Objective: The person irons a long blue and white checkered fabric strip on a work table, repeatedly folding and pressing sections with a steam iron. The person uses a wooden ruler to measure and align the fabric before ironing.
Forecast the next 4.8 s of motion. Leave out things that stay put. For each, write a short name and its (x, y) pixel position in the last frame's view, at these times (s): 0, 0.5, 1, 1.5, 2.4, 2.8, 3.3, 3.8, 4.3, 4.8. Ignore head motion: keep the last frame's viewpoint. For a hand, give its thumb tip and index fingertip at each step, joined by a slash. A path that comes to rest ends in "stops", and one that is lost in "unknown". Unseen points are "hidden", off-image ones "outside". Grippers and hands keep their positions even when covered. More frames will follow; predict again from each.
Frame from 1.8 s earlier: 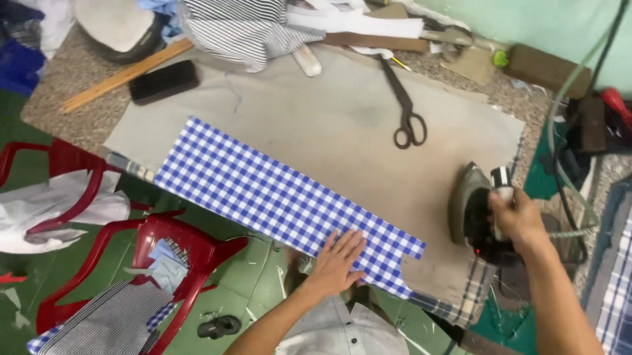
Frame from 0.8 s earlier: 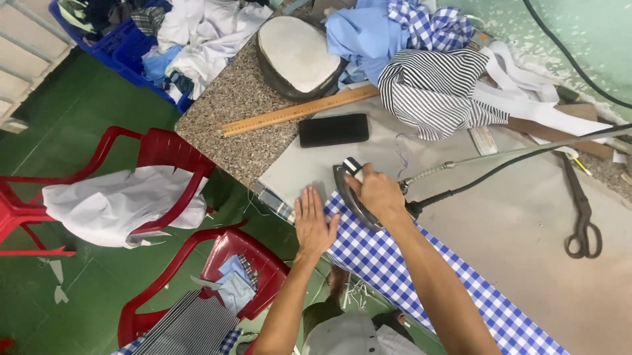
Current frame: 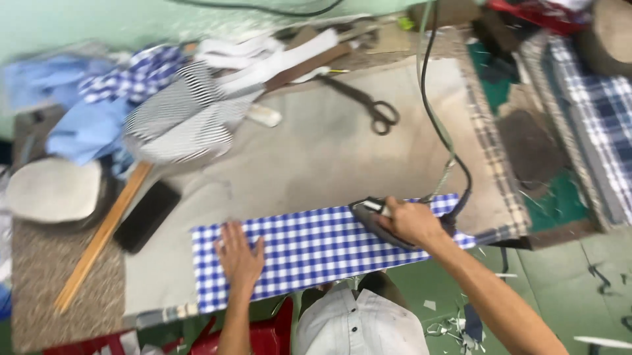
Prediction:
steam iron: (387, 223) (465, 155) (466, 129) (468, 122) stops
blue and white checkered fabric strip: (316, 248) (316, 248) (316, 248) (316, 248) (320, 246) (320, 244) (326, 241) stops
left hand: (262, 239)/(237, 222) (324, 247)/(296, 221) (379, 209)/(362, 194) (459, 214)/(430, 199) (441, 203)/(432, 192) (445, 210)/(431, 199) (461, 218)/(439, 200) stops
right hand: (377, 220)/(392, 211) (461, 137)/(478, 135) (508, 137)/(495, 120) (506, 124)/(497, 110) (453, 198)/(449, 195) (456, 200)/(454, 201) (462, 201)/(455, 201) (463, 200)/(456, 199) (462, 198)/(454, 198) (461, 223)/(446, 203)

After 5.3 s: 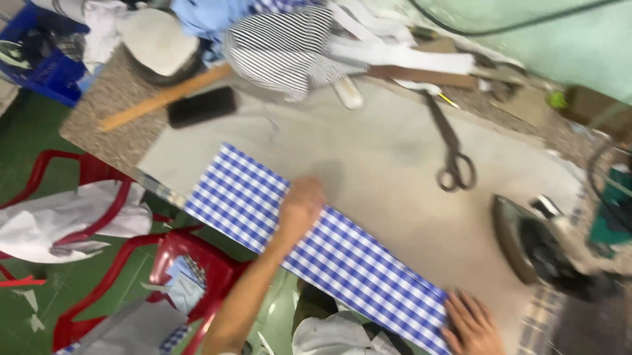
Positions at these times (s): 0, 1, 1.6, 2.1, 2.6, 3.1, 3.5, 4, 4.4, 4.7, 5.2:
wooden ruler: (166, 99) (150, 93) (319, 325) outside outside outside outside outside (348, 299) (355, 132) (387, 95)
left hand: (316, 197)/(321, 187) (215, 92)/(222, 84) (378, 299)/(378, 275) (422, 332)/(419, 309) (433, 333)/(426, 313) (430, 333)/(425, 313) (431, 333)/(425, 312) (430, 334)/(423, 315) (393, 265)/(394, 250) (390, 171)/(417, 169) (398, 142)/(418, 138)
right hand: (440, 328)/(445, 300) (428, 319)/(446, 291) (444, 325)/(450, 291) (459, 328)/(460, 300) (462, 326)/(460, 301) (462, 325)/(460, 301) (462, 324)/(460, 301) (464, 324)/(462, 302) (462, 320)/(464, 304) (464, 316)/(464, 303) (459, 317)/(460, 302)

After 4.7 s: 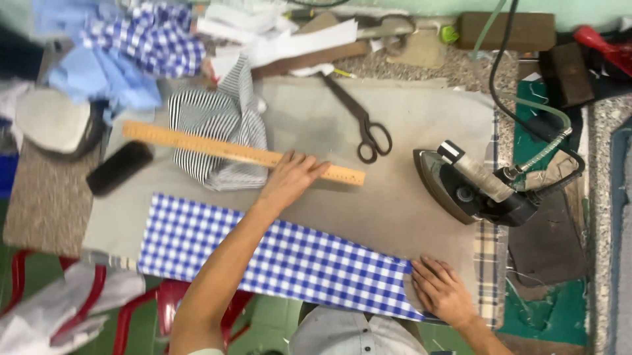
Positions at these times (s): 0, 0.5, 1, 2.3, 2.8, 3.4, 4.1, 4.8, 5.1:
blue and white checkered fabric strip: (276, 258) (276, 258) (276, 258) (261, 253) (262, 255) (262, 255) (259, 256) (254, 257) (250, 254)
wooden ruler: (244, 154) (267, 105) (336, 153) stops
left hand: (304, 172)/(327, 163) (306, 140)/(322, 130) (285, 325)/(297, 314) (410, 290)/(400, 259) (423, 298)/(407, 261) (424, 297)/(409, 261) (425, 297)/(411, 261) (422, 295)/(414, 264) (420, 295)/(413, 266)
right hand: (414, 284)/(411, 271) (410, 287)/(409, 271) (416, 288)/(413, 275) (420, 270)/(415, 267) (423, 270)/(415, 267) (428, 273)/(419, 266) (428, 274)/(418, 266) (428, 276)/(419, 268) (460, 185)/(476, 157)

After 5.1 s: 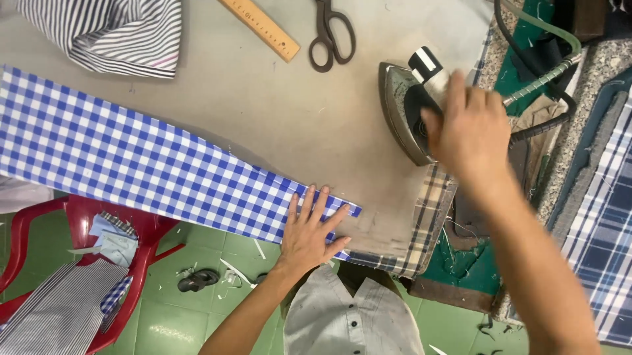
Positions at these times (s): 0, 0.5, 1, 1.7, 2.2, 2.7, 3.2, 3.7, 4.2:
steam iron: (427, 110) (425, 204) (405, 224) (397, 218) (383, 213) (373, 208) (357, 202) (351, 202) (339, 198)
left hand: (350, 237)/(350, 206) (349, 239)/(348, 205) (349, 237)/(346, 204) (340, 231)/(330, 194) (335, 229)/(328, 193) (317, 218)/(305, 183) (316, 217)/(307, 185) (283, 208)/(272, 172) (281, 205)/(272, 172)
right hand: (426, 114)/(455, 77) (431, 208)/(440, 175) (392, 248)/(407, 218) (384, 240)/(400, 212) (372, 234)/(389, 206) (365, 231)/(380, 201) (350, 223)/(362, 199) (343, 224)/(360, 192) (332, 219)/(349, 188)

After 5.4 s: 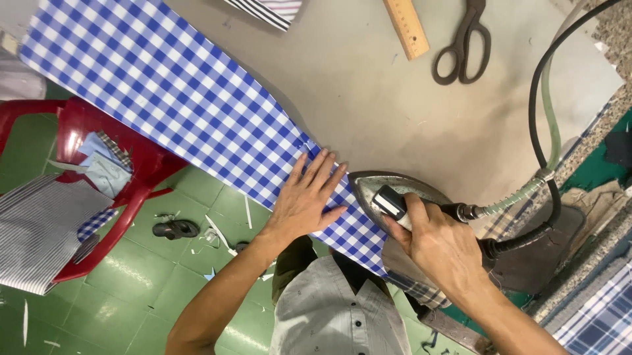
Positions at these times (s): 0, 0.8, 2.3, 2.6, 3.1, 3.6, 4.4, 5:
steam iron: (405, 209) (409, 214) (410, 210) (407, 209) (402, 203) (404, 207) (399, 199) (388, 188)
black and white striped cloth: (269, 11) outside outside hidden hidden hidden hidden hidden
left hand: (351, 206)/(348, 166) outside (338, 187)/(345, 151) (322, 185)/(324, 145) (322, 182)/(325, 144) (326, 188)/(328, 148) (329, 196)/(336, 158) (304, 171)/(305, 133)
right hand: (390, 223)/(411, 199) (388, 228)/(413, 200) (392, 225)/(407, 191) (386, 226)/(414, 198) (381, 221)/(409, 191) (387, 227)/(412, 198) (378, 218)/(405, 190) (369, 206)/(396, 177)

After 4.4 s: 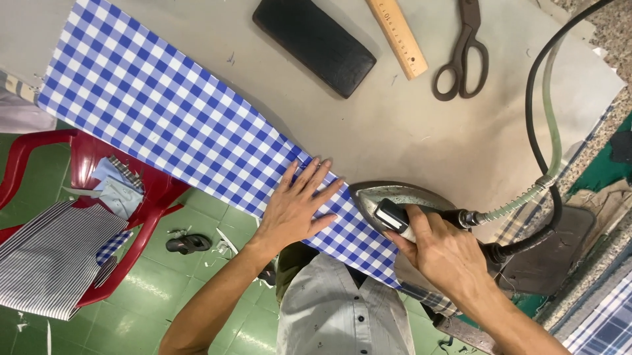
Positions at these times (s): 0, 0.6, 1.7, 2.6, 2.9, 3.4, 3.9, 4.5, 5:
steam iron: (407, 218) (396, 208) (368, 187) (358, 179) (359, 179) (358, 179) (367, 184) (392, 205) (392, 206)
blue and white checkered fabric strip: (219, 146) (219, 146) (219, 146) (219, 146) (182, 137) (206, 142) (220, 148) stops
left hand: (339, 216)/(343, 180) (313, 195)/(311, 158) (282, 171)/(278, 133) (282, 162)/(278, 144) (308, 169)/(297, 163) (295, 172)/(294, 175) (247, 136)/(237, 116) (216, 115)/(188, 76) (330, 179)/(338, 145)
right hand: (388, 238)/(413, 209) (379, 227)/(403, 198) (352, 208)/(376, 177) (341, 199)/(366, 168) (343, 196)/(362, 171) (342, 196)/(362, 173) (350, 201)/(368, 174) (373, 227)/(397, 195) (374, 228)/(397, 196)

